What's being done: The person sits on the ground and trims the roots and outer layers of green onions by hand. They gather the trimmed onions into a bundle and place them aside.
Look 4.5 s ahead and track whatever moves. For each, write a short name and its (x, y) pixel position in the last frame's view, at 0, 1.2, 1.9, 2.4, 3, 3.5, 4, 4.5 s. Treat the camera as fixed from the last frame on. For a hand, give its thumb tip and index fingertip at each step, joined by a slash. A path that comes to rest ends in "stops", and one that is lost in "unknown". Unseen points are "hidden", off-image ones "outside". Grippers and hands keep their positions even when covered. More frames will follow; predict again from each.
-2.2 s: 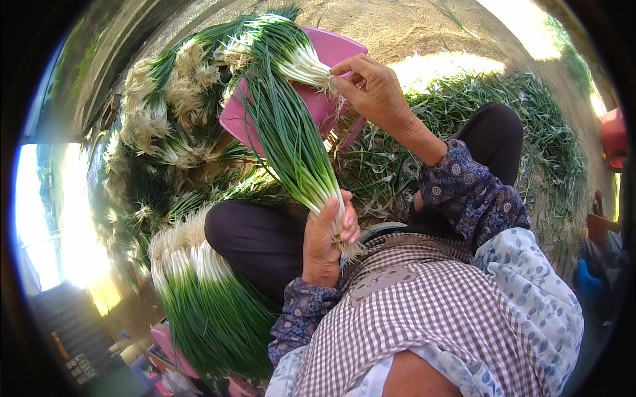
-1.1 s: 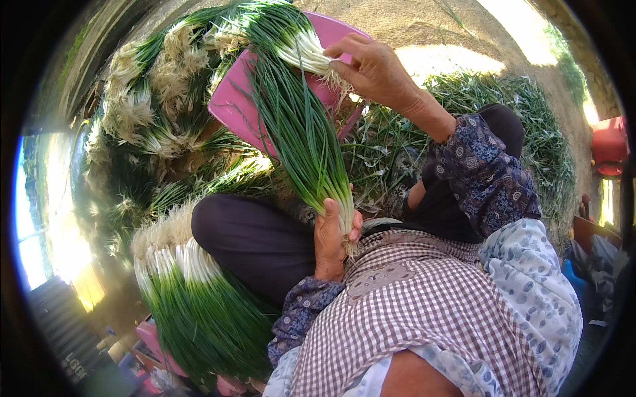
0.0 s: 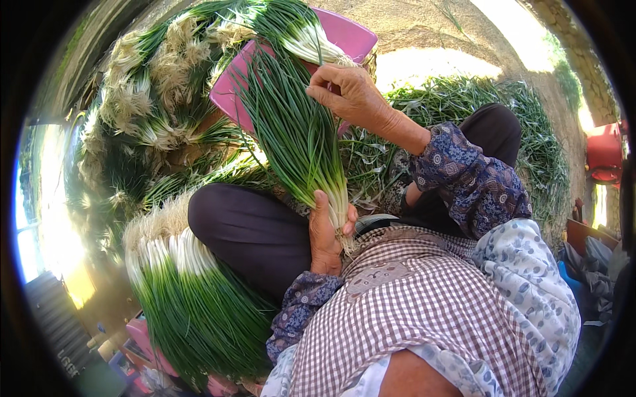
bunch of green onions: (301, 147) (299, 142) (303, 134) (201, 64) (268, 91) (292, 84) stops
bunch of green onions: (301, 34) (301, 34) (301, 34) (301, 34) (330, 9) (331, 107) (334, 124) (333, 120)
left hand: (315, 190)/(344, 183) (343, 193)/(351, 188) (341, 197)/(347, 186) (221, 121)/(257, 96) (289, 129)/(302, 129) (361, 183)/(353, 163) (360, 192)/(358, 181) (355, 192)/(351, 177)
right hand: (312, 91)/(317, 90) (306, 22)/(316, 23) (291, 44)/(300, 40) (357, 50)/(364, 35) (388, 27)/(373, 30) (361, 194)/(357, 173) (364, 119)/(364, 125) (441, 92)/(431, 94)

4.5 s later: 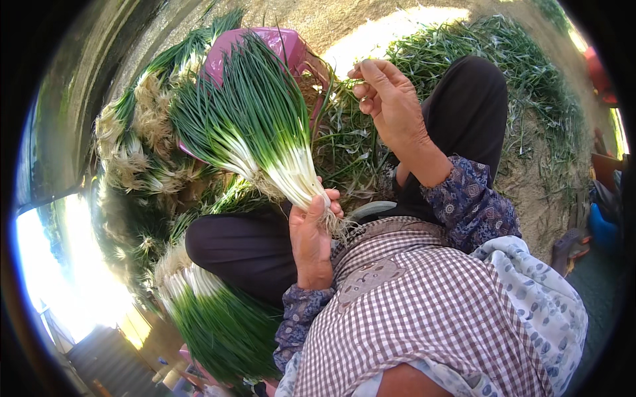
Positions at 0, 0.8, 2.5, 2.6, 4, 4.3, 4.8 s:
bunch of green onions: (276, 134) (276, 131) (274, 148) (276, 147) (267, 153) (266, 154) (273, 154)
left hand: (317, 197)/(317, 180) (296, 202)/(312, 186) (308, 196)/(312, 183) (309, 196)/(311, 182) (316, 201)/(307, 184) (314, 202)/(304, 182) (312, 201)/(302, 180)
right hand: (369, 63)/(359, 69) (361, 110)/(359, 124) (347, 142)/(347, 130) (348, 141)/(348, 128) (286, 161)/(289, 154) (286, 158)/(291, 153) (328, 135)/(323, 145)

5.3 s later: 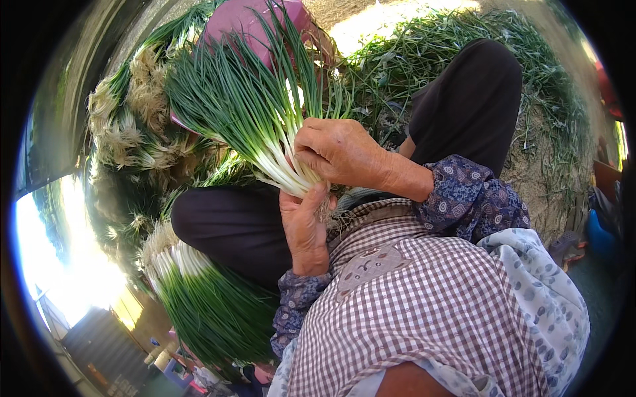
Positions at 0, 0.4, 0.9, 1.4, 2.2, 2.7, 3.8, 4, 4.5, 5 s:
bunch of green onions: (270, 119) (273, 127) (275, 130) (275, 134) (279, 133) (276, 127) (108, 49) hidden (251, 52) (262, 58)
left hand: (317, 185)/(299, 161) (313, 186)/(306, 156) (314, 187)/(311, 155) (314, 191)/(315, 160) (317, 189)/(318, 158) (316, 186)/(316, 158) (80, 105)/(108, 65) unknown
right hand: (297, 155)/(303, 149) (347, 117)/(342, 121) (331, 163)/(325, 167) (287, 126)/(280, 136) (292, 136)/(280, 139) (353, 183)/(359, 178) (493, 2)/outside (502, 16)/(502, 9) (410, 14)/(400, 2) (297, 97)/(301, 88)

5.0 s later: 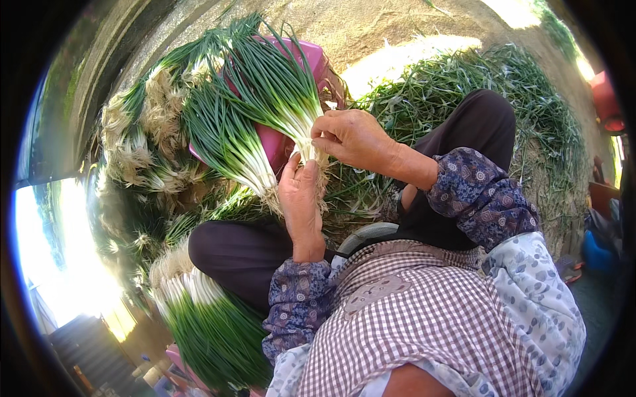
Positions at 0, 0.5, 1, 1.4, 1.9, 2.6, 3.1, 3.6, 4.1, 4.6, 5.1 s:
bunch of green onions: (286, 101) (298, 124) (307, 130) (317, 145) (329, 154) (350, 137) (290, 166) (301, 168) (299, 173) (303, 169) (296, 161)
left hand: (314, 161)/(302, 149) (325, 187)/(319, 177) (339, 198)/(328, 188) (351, 222)/(340, 209) (354, 214)/(356, 205) (391, 225)/(368, 199) (346, 221)/(350, 207) (325, 211)/(338, 196) (330, 207)/(344, 194) (312, 212)/(341, 192) (301, 217)/(326, 194)
right hand: (318, 143)/(322, 135) (437, 78)/(422, 67) (384, 187)/(379, 197) (343, 158)/(340, 153) (356, 160)/(345, 167) (330, 201)/(328, 135) (324, 164)/(314, 165) (342, 153)/(349, 162) (278, 137)/(288, 135) (426, 55)/(440, 46) (366, 162)/(372, 158)

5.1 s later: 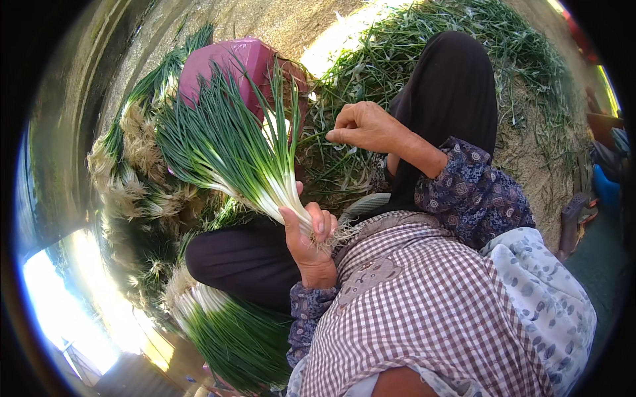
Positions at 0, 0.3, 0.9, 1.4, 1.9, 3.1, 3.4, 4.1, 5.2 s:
bunch of green onions: (189, 157) (189, 157) (189, 157) (189, 157) (189, 157) (202, 162) (237, 153) (228, 154) (187, 368)
bunch of green onions: (258, 157) (249, 162) (254, 161) (247, 166) (263, 161) (288, 106) (287, 124) (255, 106) (185, 347)
left hand: (277, 210)/(298, 181) (275, 214)/(293, 187) (289, 209)/(300, 184) (273, 215)/(291, 186) (319, 203)/(316, 186) (229, 195)/(227, 179) (288, 193)/(285, 173) (269, 203)/(194, 182) (186, 367)/(160, 373)
right hand: (333, 138)/(339, 133) (291, 146)/(285, 143) (244, 84)/(240, 80) (330, 12)/(334, 4) (321, 185)/(312, 160) (270, 131)/(268, 136) (271, 155)/(271, 166) (280, 157)/(267, 135) (169, 358)/(162, 363)

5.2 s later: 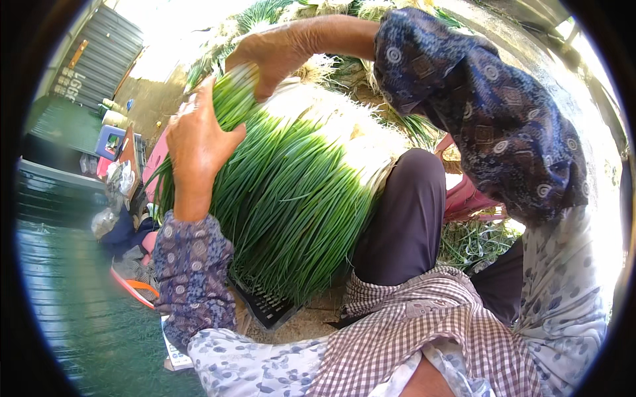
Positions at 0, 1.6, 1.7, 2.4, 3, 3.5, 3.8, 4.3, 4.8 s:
bunch of green onions: (214, 114) (244, 130) (244, 130) (244, 130) hidden hidden hidden hidden hidden
bunch of green onions: (231, 104) (249, 134) (249, 134) (249, 134) hidden hidden hidden hidden hidden
left hand: (238, 121)/(215, 75) (250, 104)/(233, 97) (249, 103)/(233, 97) (305, 35)/(299, 23) (370, 91)/(366, 94) (369, 74)/(359, 82) (373, 65)/(361, 73) (369, 80)/(367, 87) (383, 100)/(376, 100)
right hand: (263, 97)/(237, 79) (566, 203)/(567, 200) (564, 204)/(565, 201) (542, 165)/(545, 158) (533, 174)/(535, 161) (539, 183)/(539, 173) stops

